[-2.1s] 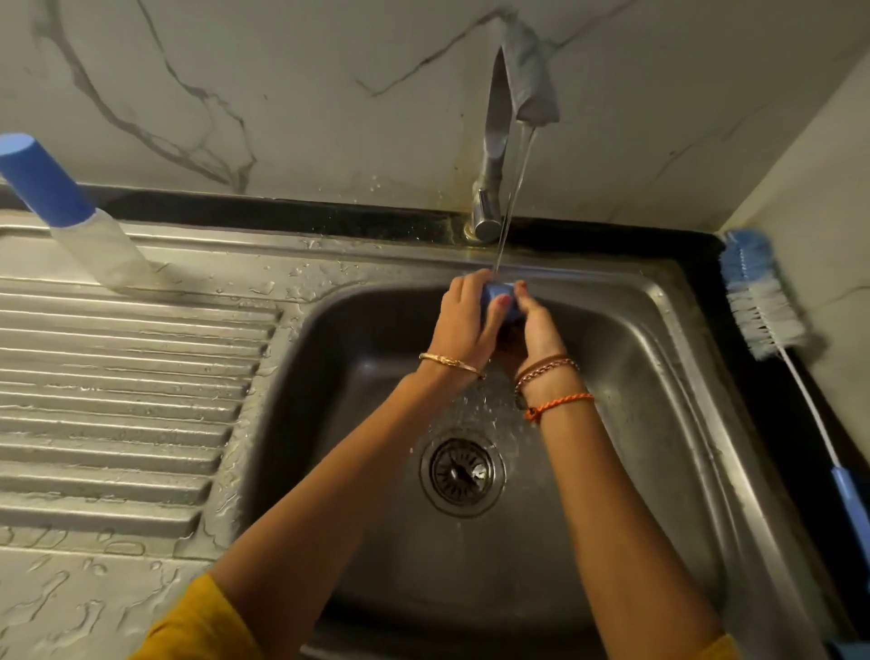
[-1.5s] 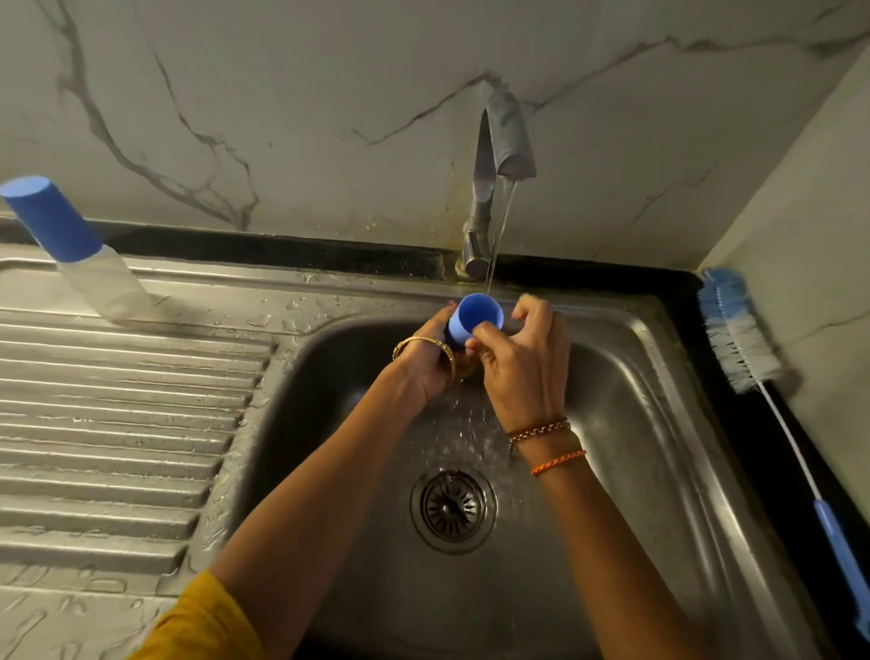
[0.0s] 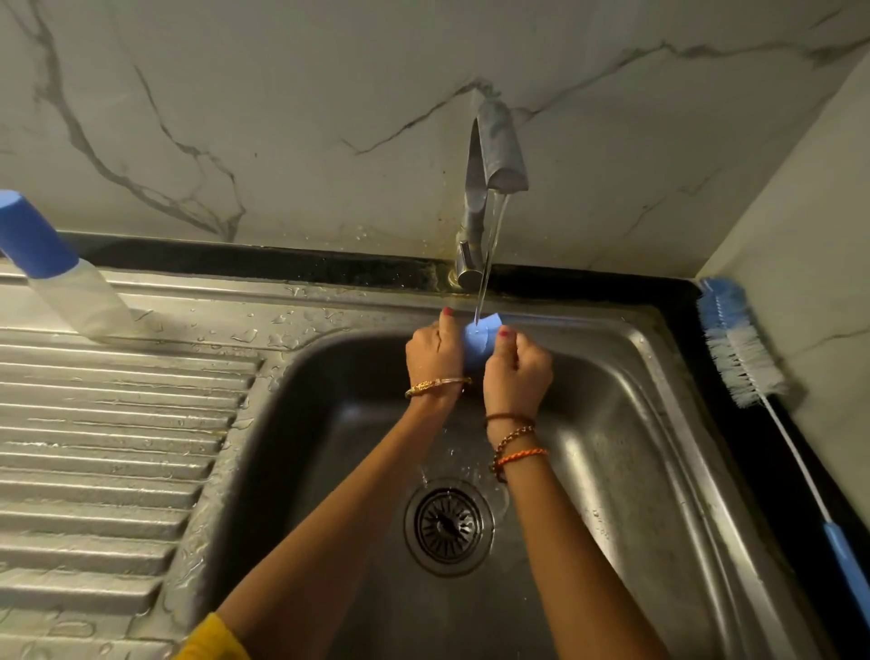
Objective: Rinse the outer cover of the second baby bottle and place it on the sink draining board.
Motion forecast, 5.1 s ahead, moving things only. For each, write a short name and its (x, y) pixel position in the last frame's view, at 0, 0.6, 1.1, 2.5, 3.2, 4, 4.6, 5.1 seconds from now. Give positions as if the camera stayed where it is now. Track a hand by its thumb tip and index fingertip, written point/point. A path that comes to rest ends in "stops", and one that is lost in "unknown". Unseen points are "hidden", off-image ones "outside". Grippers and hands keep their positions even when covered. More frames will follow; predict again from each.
blue bottle cover: (481, 342) (459, 349) (471, 349) (475, 359) (473, 352) (477, 433) (369, 483) outside
left hand: (444, 309)/(460, 346) (436, 327)/(448, 337) (455, 329)/(468, 353) (470, 372)/(473, 386) (448, 380)/(450, 356) (463, 454)/(455, 444) (279, 463)/(286, 439) outside
right hand: (509, 322)/(485, 349) (444, 349)/(446, 360) (465, 341)/(472, 345) (459, 329)/(464, 344) (464, 357)/(474, 323) (465, 407)/(459, 423) (351, 517)/(364, 460) outside

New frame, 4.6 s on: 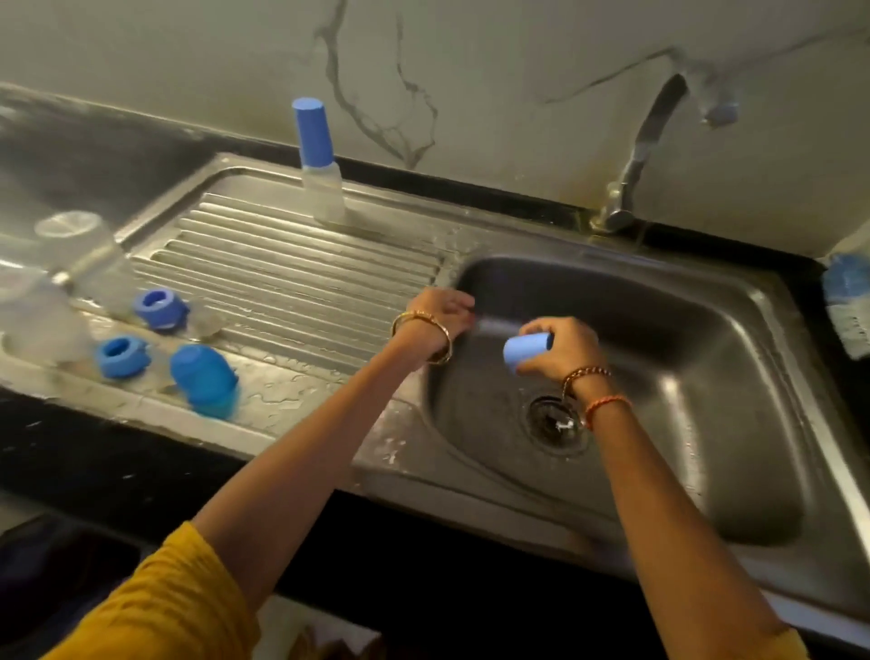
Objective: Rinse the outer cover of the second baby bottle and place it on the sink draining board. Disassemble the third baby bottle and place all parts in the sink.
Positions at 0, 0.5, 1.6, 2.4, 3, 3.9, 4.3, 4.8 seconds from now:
blue bottle cover: (527, 351) (277, 298) (236, 329) stops
left hand: (469, 320)/(469, 309) (264, 254)/(255, 278) (255, 256)/(257, 237) (556, 370)/(568, 355) (580, 307)/(573, 299) (564, 309)/(570, 294) (520, 304)/(512, 283) (353, 198)/(297, 192)
right hand: (514, 370)/(523, 336) (262, 312)/(269, 267) (262, 319)/(283, 279) (591, 378)/(591, 362) (630, 215)/(628, 241) (605, 296)/(618, 287) (551, 321)/(552, 293) (345, 160)/(364, 134)

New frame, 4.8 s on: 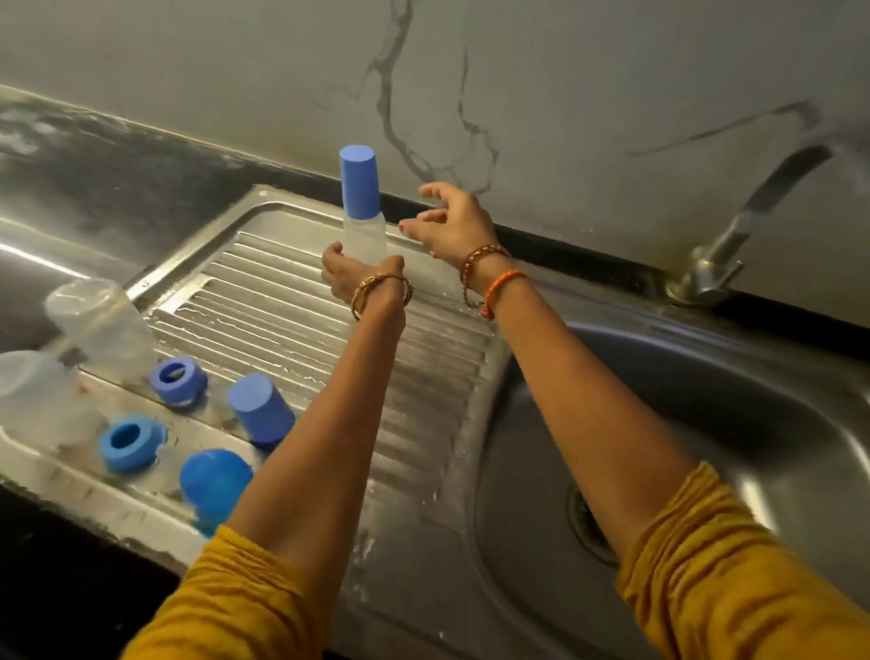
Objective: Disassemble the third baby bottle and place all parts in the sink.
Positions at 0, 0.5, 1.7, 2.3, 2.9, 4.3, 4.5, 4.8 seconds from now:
blue bottle cover: (360, 182) (361, 184) (719, 544) (683, 536) (716, 641) stops
clear baby bottle body: (364, 242) (366, 236) (652, 499) (585, 482) (673, 530) (654, 492) (635, 490) (636, 476)
blue screw ring: hidden hidden (699, 526) (627, 489) (713, 562) (717, 534) (713, 525) (723, 523)
clear silicone nipple: hidden hidden hidden (654, 490) hidden (745, 551) (744, 538) (745, 542)
left hand: (400, 256)/(339, 245) (381, 239)/(337, 218) (670, 517)/(670, 487) (592, 513)/(584, 459) (684, 523)/(706, 502) (658, 479)/(641, 494) (652, 454)/(595, 476) (630, 458)/(623, 473)
right hand: (397, 222)/(420, 189) (343, 169)/(368, 155) (701, 575)/(703, 549) (694, 568)/(699, 532) (684, 583)/(669, 559) (692, 555)/(707, 508) (694, 548)/(716, 502) (701, 527)/(706, 509)

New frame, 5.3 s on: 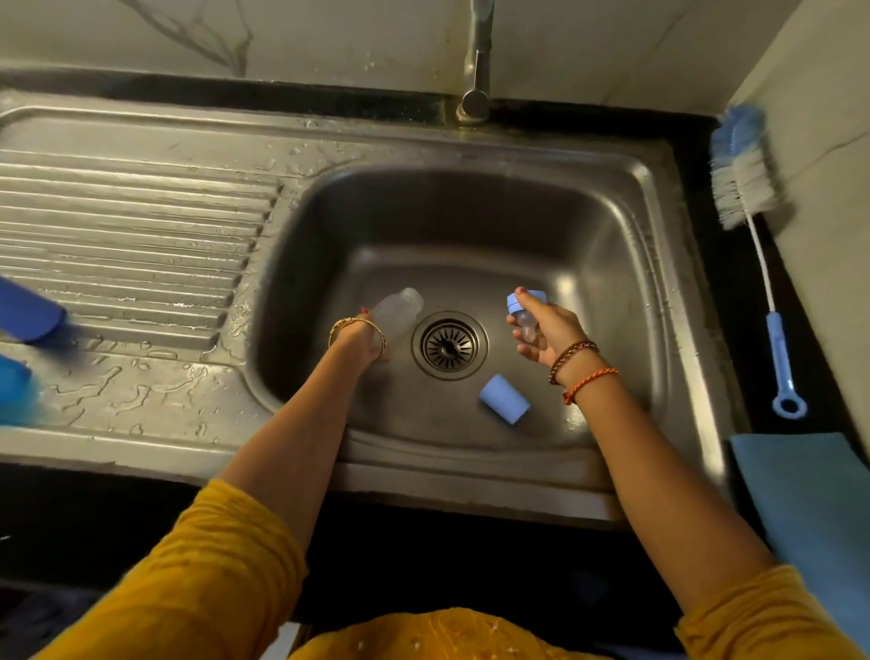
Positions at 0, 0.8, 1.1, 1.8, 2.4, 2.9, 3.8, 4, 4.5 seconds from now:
blue screw ring: (526, 301) (498, 297) (505, 294) (501, 295) (494, 295) (496, 295) (507, 308) (525, 314) (511, 328)
clear silicone nipple: (527, 324) (507, 316) (513, 311) (505, 304) (498, 301) (498, 294) (472, 296) (454, 308) (446, 344)
left hand: (382, 328)/(377, 330) (485, 293)/(491, 278) (490, 291)/(496, 288) (496, 292)/(501, 281) (495, 291)/(494, 291) (485, 288)/(490, 282) (466, 293)/(464, 291) (454, 300)/(454, 297) (436, 383)/(444, 368)
right hand: (513, 288)/(514, 301) (509, 274)/(499, 289) (520, 284)/(504, 285) (495, 294)/(502, 284) (501, 299)/(488, 283) (500, 289)/(496, 271) (510, 310)/(497, 310) (530, 314)/(524, 304) (500, 342)/(519, 339)

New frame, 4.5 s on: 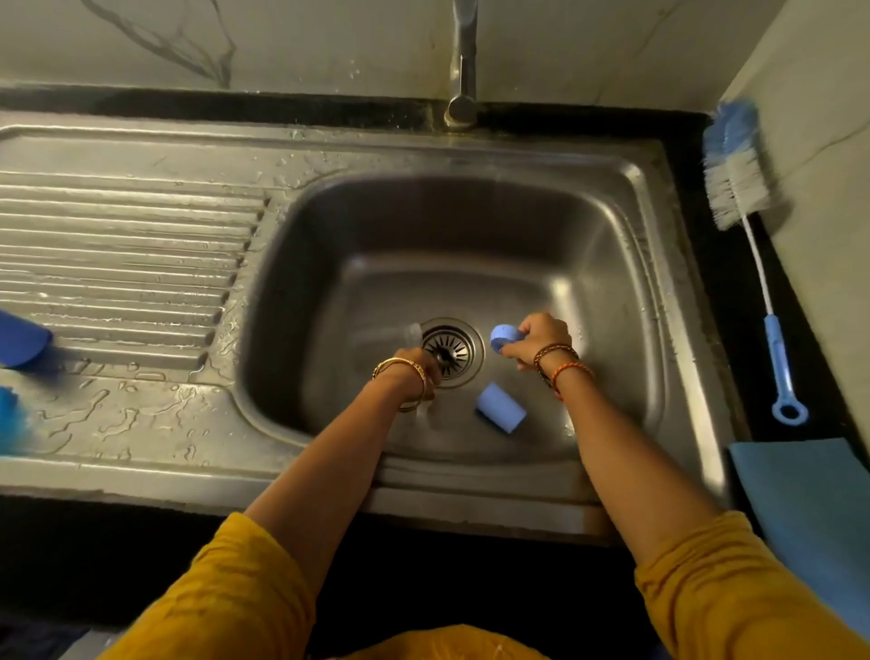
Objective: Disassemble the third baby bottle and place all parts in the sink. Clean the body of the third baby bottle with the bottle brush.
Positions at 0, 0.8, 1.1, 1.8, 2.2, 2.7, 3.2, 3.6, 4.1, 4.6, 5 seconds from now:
clear baby bottle body: (391, 340) hidden hidden (399, 347) (399, 327) (273, 178) (248, 161) (289, 187) (269, 241) (258, 199) (281, 195)
blue screw ring: (504, 337) (496, 350) (467, 370) stops
clear silicone nipple: (438, 358) (430, 405) stops
blue and white bottle brush: (752, 240) (752, 240) (752, 240) (712, 248) (539, 227) (499, 249) (484, 249) (450, 260) (437, 296) (429, 286) (442, 261)
left hand: (431, 395)/(439, 379) (419, 346)/(423, 325) (417, 317)/(413, 275) (373, 365)/(380, 324) (406, 341)/(378, 304) (238, 161)/(250, 179) (217, 123)/(226, 146) (268, 138)/(269, 157) (260, 207)/(267, 212) (248, 183)/(279, 166) (281, 175)/(285, 189)
right hand: (495, 352)/(514, 348) (503, 343)/(517, 304) (556, 282)/(572, 228) (702, 337)/(725, 300) (638, 328)/(617, 278) (594, 309)/(574, 287) (585, 305)/(564, 284) (539, 308)/(525, 300) (514, 340)/(522, 335) (513, 324)/(522, 369) (539, 302)/(548, 312)

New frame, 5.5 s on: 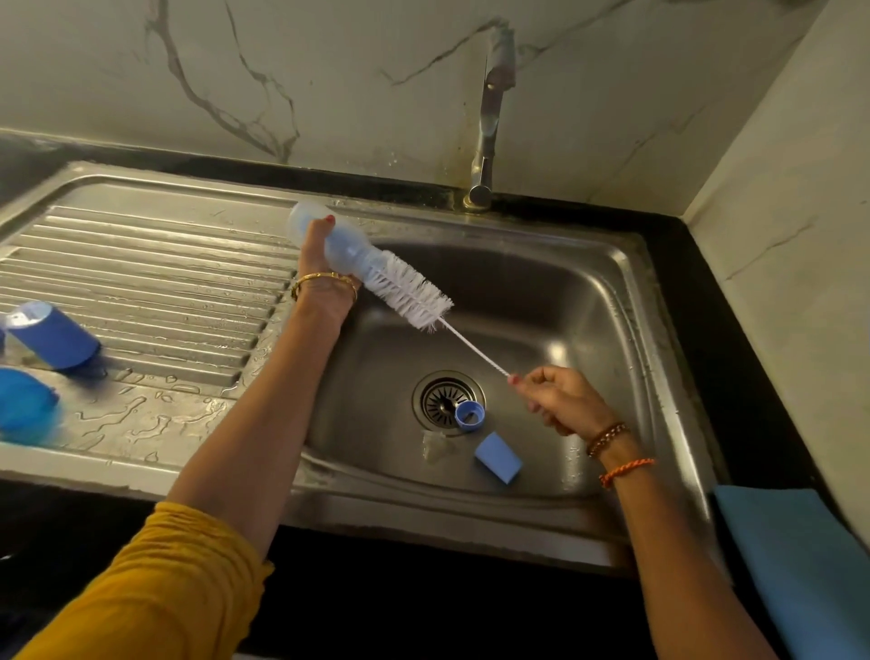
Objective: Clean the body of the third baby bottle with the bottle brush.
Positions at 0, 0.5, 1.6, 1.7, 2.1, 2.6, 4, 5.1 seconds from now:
clear baby bottle body: (334, 241) (336, 236) (343, 233) (344, 233) (341, 229) (350, 223) (329, 225) (386, 370)
blue and white bottle brush: (450, 328) (462, 312) (469, 313) (470, 312) (469, 310) (461, 331) (475, 338) (489, 328)
left hand: (345, 213)/(336, 227) (348, 208)/(349, 221) (345, 218)/(334, 219) (353, 218)/(339, 224) (342, 212)/(342, 208) (354, 208)/(354, 198) (316, 198)/(322, 221) (418, 376)/(372, 355)
right hand: (507, 375)/(519, 393) (534, 359)/(534, 388) (542, 355)/(543, 358) (539, 351)/(533, 374) (532, 363)/(536, 367) (509, 374)/(516, 381) (537, 371)/(565, 408) (542, 370)/(540, 369)

